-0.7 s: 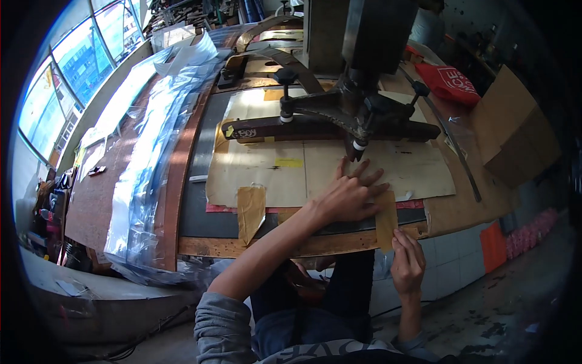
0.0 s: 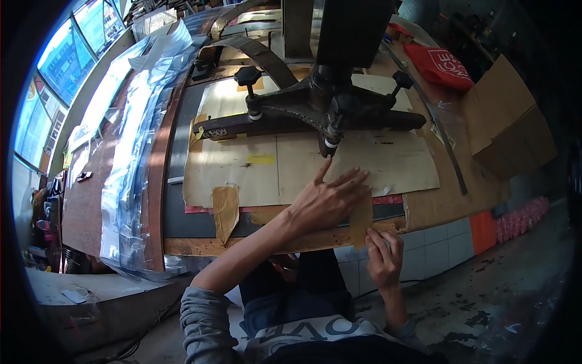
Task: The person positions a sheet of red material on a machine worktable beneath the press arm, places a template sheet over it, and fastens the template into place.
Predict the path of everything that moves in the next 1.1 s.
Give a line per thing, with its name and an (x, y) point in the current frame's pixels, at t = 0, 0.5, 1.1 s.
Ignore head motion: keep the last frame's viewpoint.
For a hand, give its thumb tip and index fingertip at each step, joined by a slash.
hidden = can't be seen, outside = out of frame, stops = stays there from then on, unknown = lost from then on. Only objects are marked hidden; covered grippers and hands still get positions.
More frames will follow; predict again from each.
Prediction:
strip of brown tape: (361, 218) (358, 201) (359, 202)
left hand: (355, 212)/(365, 185) (344, 259)/(357, 235) (277, 265)/(276, 231)
right hand: (369, 244)/(370, 241) (349, 238)/(358, 198) (319, 261)/(333, 217)

